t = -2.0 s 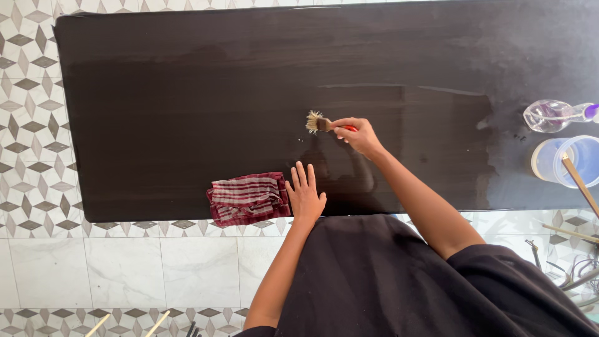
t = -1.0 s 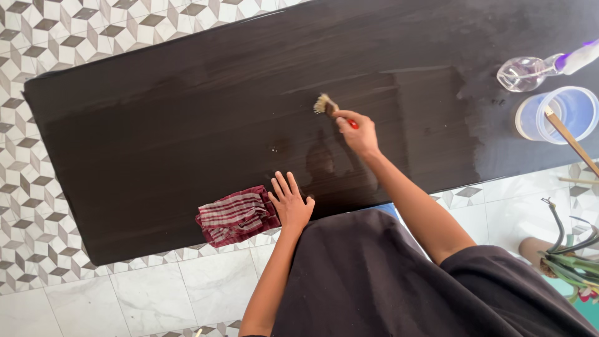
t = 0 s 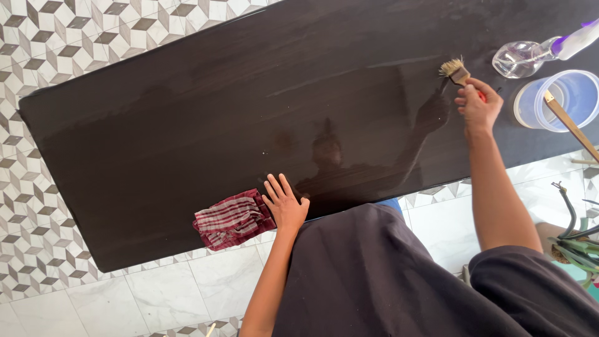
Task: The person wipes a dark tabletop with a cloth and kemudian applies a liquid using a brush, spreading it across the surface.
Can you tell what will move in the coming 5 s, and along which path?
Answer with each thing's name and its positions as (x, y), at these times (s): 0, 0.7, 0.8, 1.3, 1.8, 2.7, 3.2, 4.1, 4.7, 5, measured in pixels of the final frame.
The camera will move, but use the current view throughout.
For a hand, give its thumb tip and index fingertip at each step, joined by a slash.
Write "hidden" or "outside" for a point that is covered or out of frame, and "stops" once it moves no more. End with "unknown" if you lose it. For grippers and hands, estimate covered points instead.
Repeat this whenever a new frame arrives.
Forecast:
paintbrush with red-tipped handle: (462, 78) (403, 69) (384, 73) (301, 91) (249, 113) (465, 96) (481, 184) (357, 209) (286, 193) (278, 182)
left hand: (302, 199)/(278, 175) (304, 199)/(277, 176) (303, 199)/(277, 176) (302, 198)/(276, 175) (300, 198)/(276, 175) (292, 203)/(271, 179) (260, 216)/(230, 210) (256, 221)/(225, 216) stops
right hand: (468, 85)/(465, 78) (412, 79)/(409, 72) (393, 81)/(389, 75) (310, 97)/(304, 92) (257, 119)/(253, 116) (472, 107)/(471, 100) (489, 197)/(488, 189) (367, 217)/(362, 211) (293, 196)/(286, 193) (287, 186)/(282, 183)

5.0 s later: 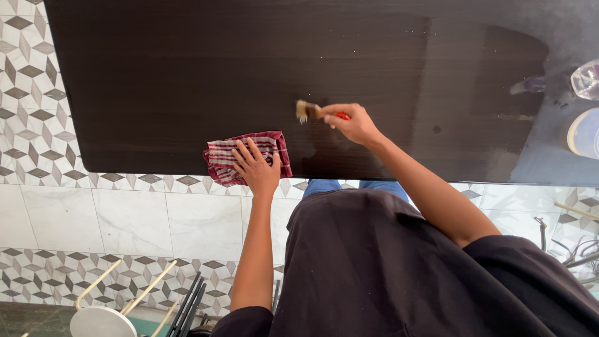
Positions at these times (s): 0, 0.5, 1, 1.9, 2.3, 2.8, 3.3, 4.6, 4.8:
paintbrush with red-tipped handle: (318, 112) (307, 153) (310, 172) (456, 175) (328, 172) (495, 188) (396, 166) (407, 149) (340, 144)
right hand: (327, 119)/(322, 115) (317, 156)/(310, 152) (320, 178)/(313, 173) (469, 186)/(463, 179) (337, 180)/(331, 173) (502, 198)/(501, 190) (402, 175)/(398, 168) (412, 158)/(410, 152) (343, 153)/(340, 147)

